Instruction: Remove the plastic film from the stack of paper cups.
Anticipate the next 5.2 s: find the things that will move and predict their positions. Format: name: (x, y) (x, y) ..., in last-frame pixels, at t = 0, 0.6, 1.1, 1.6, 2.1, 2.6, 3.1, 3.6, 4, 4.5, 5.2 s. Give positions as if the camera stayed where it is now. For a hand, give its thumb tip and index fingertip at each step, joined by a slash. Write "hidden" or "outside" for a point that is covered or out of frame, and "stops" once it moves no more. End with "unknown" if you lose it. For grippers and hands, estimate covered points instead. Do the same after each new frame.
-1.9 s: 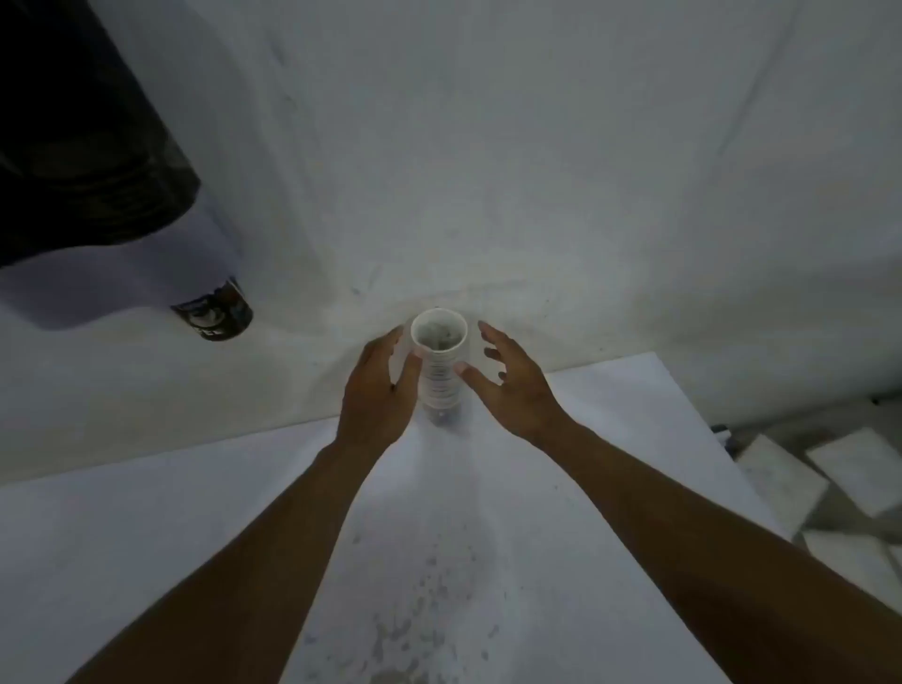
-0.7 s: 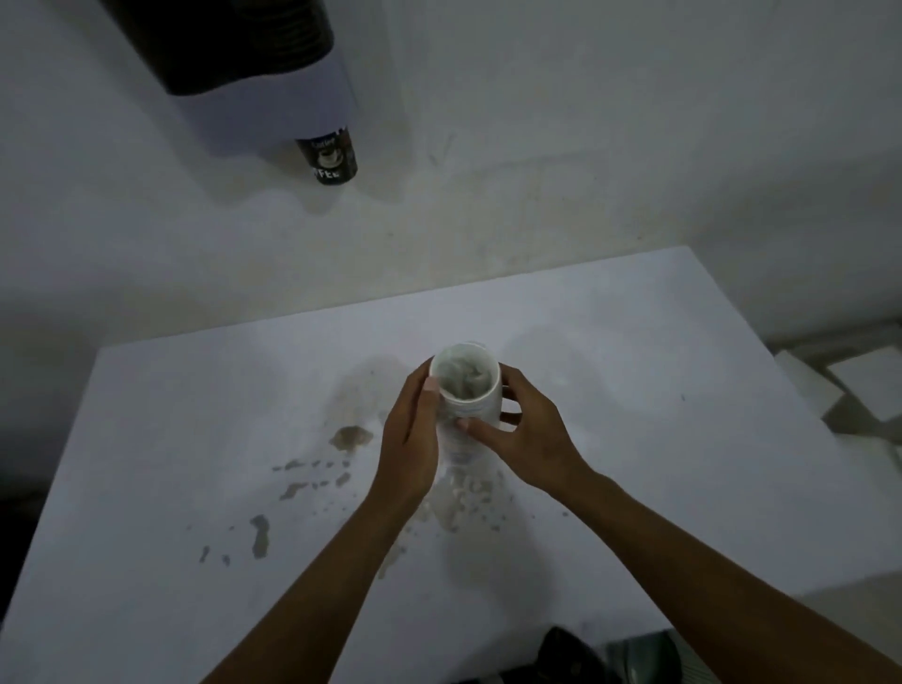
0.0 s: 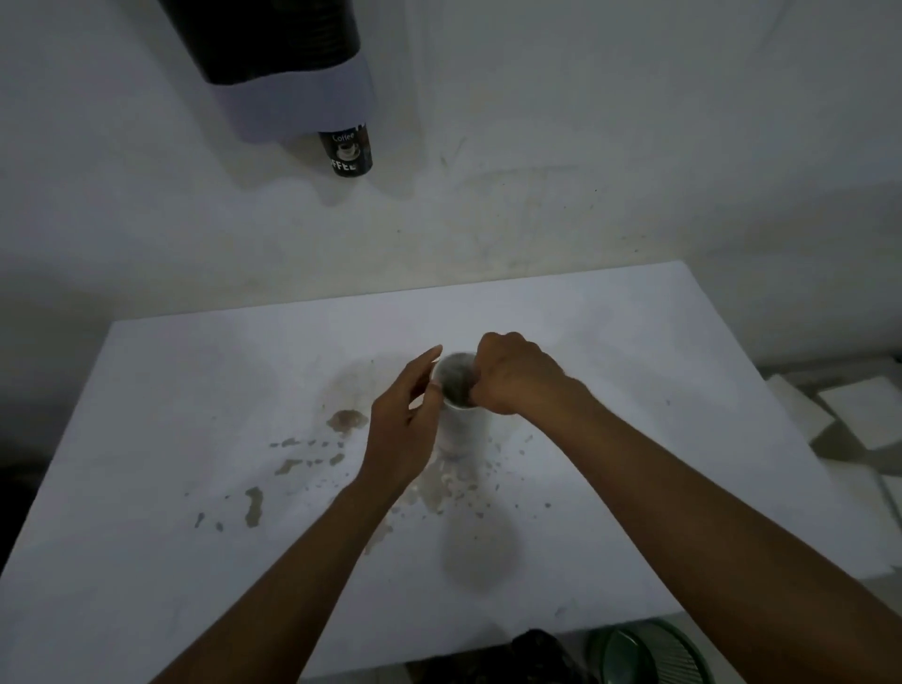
clear plastic film: (458, 384) (467, 361) (459, 337) (457, 370) (455, 379) (457, 390) (461, 385) (461, 392) (465, 401) (463, 390) (455, 376)
left hand: (435, 376)/(442, 347) (438, 343)/(442, 337) (420, 295)/(417, 302) (443, 363)/(431, 329) (420, 365)/(428, 341) (432, 385)/(429, 366) (436, 375)/(436, 370) (423, 376)/(438, 368) (480, 432)/(428, 360) (459, 431)/(434, 373) (438, 373)/(419, 347)
right hand: (473, 389)/(485, 370) (496, 324)/(489, 335) (476, 321)/(468, 333) (449, 320)/(456, 325) (458, 337)/(449, 351) (479, 353)/(478, 341) (479, 350)/(473, 353) (479, 361)/(469, 356) (502, 357)/(461, 370) (451, 420)/(472, 373) (483, 357)/(472, 364)

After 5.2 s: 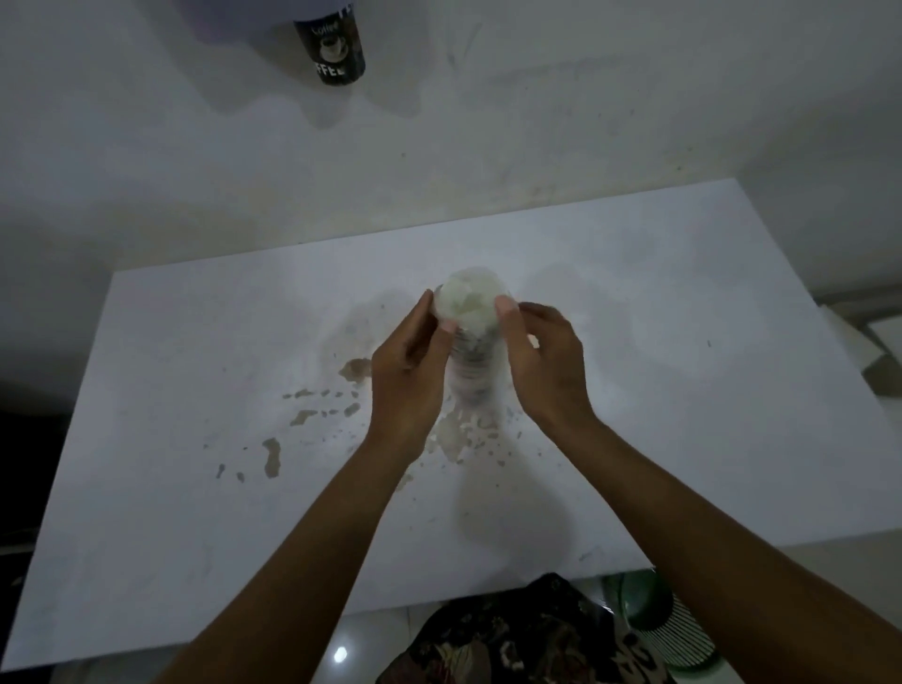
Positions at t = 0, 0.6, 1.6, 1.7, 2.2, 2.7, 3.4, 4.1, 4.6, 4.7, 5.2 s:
clear plastic film: (472, 322) (471, 342) (478, 346) (477, 353) (488, 360) (479, 366) (471, 379) (475, 377) stops
left hand: (453, 319)/(430, 290) (435, 324)/(431, 311) (432, 315)/(445, 304) (430, 320)/(441, 308) (500, 365)/(463, 321) (448, 339)/(431, 287) (486, 381)/(458, 338) (440, 361)/(439, 352) (500, 368)/(467, 317) (500, 376)/(467, 325) (459, 380)/(444, 326)
right hand: (504, 300)/(492, 308) (496, 339)/(500, 306) (515, 298)/(501, 307) (512, 304)/(500, 307) (521, 289)/(507, 266) (457, 369)/(485, 309) (514, 339)/(502, 328) (515, 330)/(503, 325) (520, 350)/(506, 339) (529, 346)/(514, 330) (464, 377)/(486, 325)

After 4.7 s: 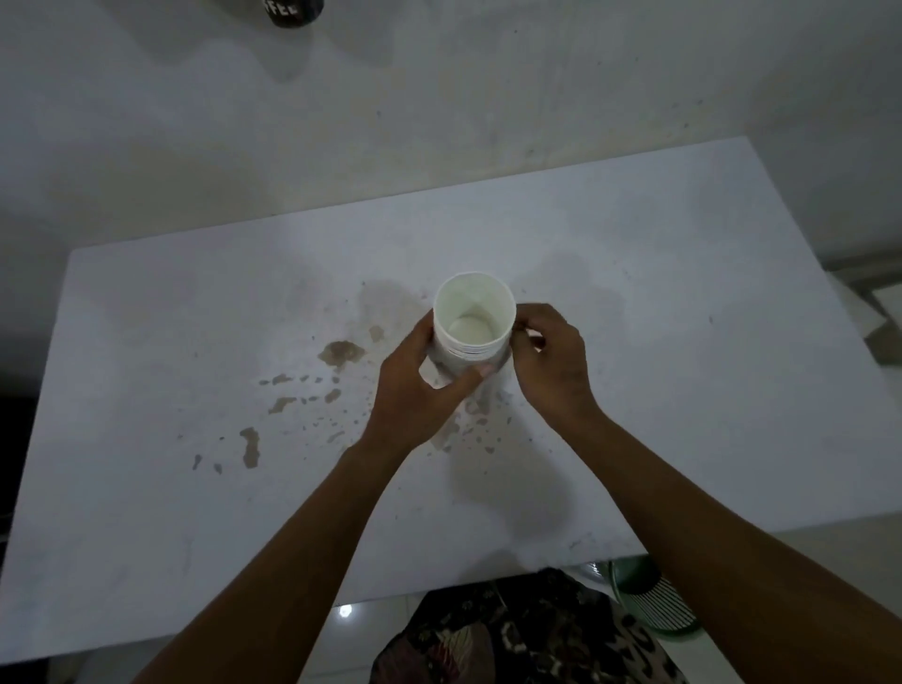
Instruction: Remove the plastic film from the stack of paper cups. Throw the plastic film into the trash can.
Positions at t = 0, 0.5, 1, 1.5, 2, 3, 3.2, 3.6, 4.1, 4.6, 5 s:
stack of paper cups: (472, 326) (460, 325) (475, 329) (472, 330) (481, 330) (531, 315) (518, 315) (531, 298) (538, 296) (516, 303) (516, 303)
clear plastic film: (468, 368) (463, 370) (467, 374) (462, 379) (458, 380) (452, 385) (465, 383) (434, 378) (450, 367) (498, 410) (525, 433)
left hand: (486, 366)/(450, 309) (442, 370)/(425, 311) (480, 376)/(457, 331) (449, 362)/(447, 311) (489, 379)/(465, 328) (445, 402)/(438, 347) (495, 394)/(460, 316) (425, 378)/(433, 355) (442, 354)/(429, 330) (477, 390)/(480, 388) (506, 422)/(508, 400)
right hand: (519, 331)/(502, 313) (446, 368)/(470, 310) (488, 368)/(502, 314) (455, 380)/(476, 328) (480, 359)/(512, 293) (483, 354)/(537, 302) (470, 353)/(525, 298) (484, 342)/(539, 282) (497, 346)/(546, 285) (510, 389)/(504, 393) (562, 407)/(533, 400)

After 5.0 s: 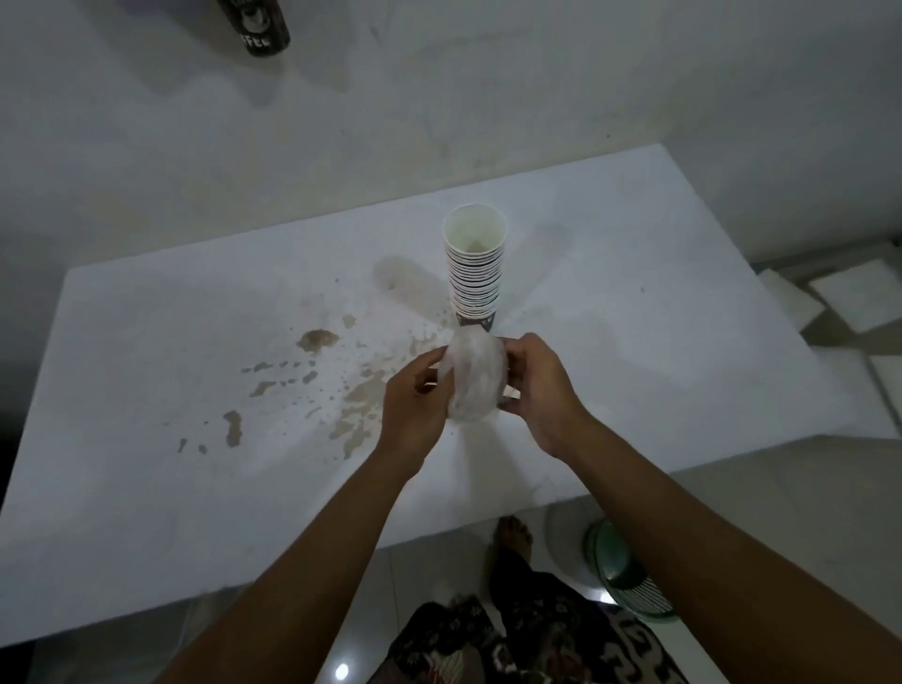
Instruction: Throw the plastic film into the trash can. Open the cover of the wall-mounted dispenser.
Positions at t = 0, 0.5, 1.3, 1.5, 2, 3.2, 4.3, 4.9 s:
clear plastic film: (474, 372) (559, 481) (787, 643) (774, 630) (753, 594) hidden hidden hidden
left hand: (455, 360)/(457, 343) (551, 471)/(549, 423) (764, 640)/(778, 611) (752, 628)/(760, 602) (738, 590)/(742, 560) (405, 307)/(397, 250) outside outside
right hand: (503, 346)/(481, 346) (600, 455)/(589, 431) (818, 650)/(814, 627) (803, 641)/(812, 621) (783, 604)/(780, 580) (500, 313)/(490, 268) outside outside

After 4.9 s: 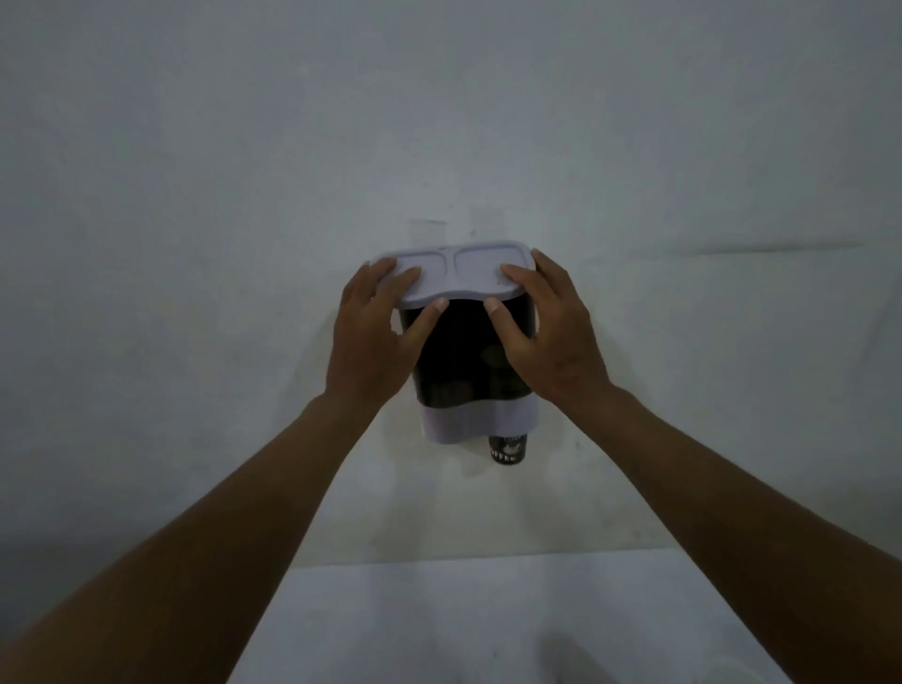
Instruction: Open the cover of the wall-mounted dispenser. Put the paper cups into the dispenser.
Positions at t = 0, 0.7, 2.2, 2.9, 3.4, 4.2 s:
stack of paper cups: outside outside outside outside (609, 650) (475, 596)
lavender dispenser lid: (458, 272) (447, 632) outside stops
left hand: (437, 304)/(413, 275) outside/(407, 629) outside outside outside/(593, 646) (488, 629)/(460, 574)
right hand: (497, 301)/(508, 271) outside/(493, 620) outside/(620, 669) outside/(734, 677) (614, 683)/(632, 611) (465, 611)/(491, 552)

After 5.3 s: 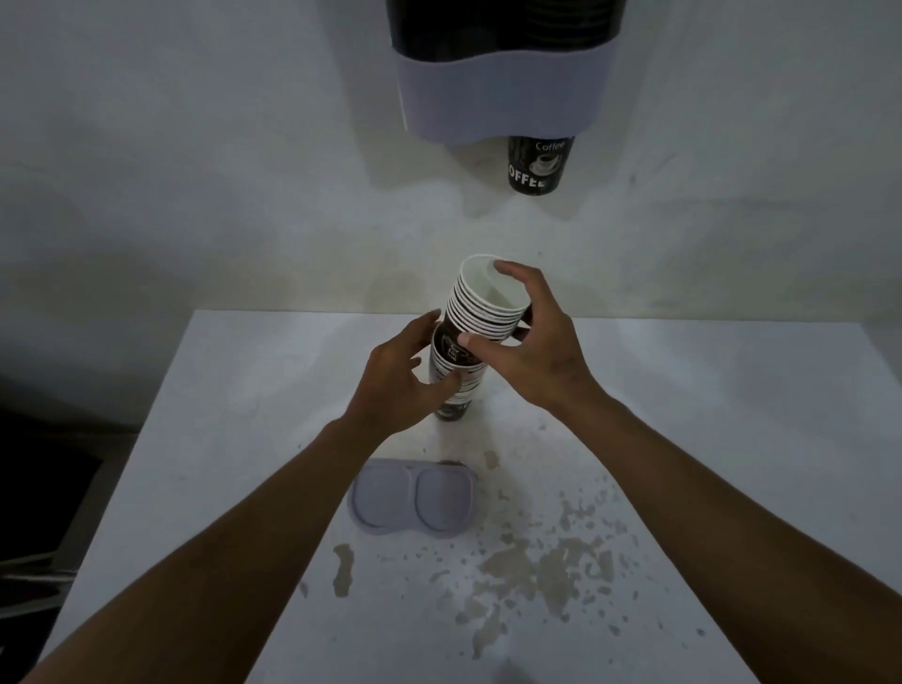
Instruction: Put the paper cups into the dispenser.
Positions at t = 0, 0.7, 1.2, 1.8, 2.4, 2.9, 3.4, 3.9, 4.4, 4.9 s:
stack of paper cups: (454, 381) (451, 372) (451, 372) (451, 372) (451, 372) (451, 372) (451, 372) (451, 372) (447, 363) (445, 297)
short stack of paper cups: (482, 307) (586, 102) outside outside outside outside outside stops
left hand: (460, 374)/(439, 311) (491, 177)/(463, 80) outside outside outside outside (458, 189)/(439, 128) (446, 360)/(432, 316) (418, 384)/(407, 330) (462, 326)/(432, 271)
right hand: (463, 337)/(497, 266) (562, 125)/outside unknown

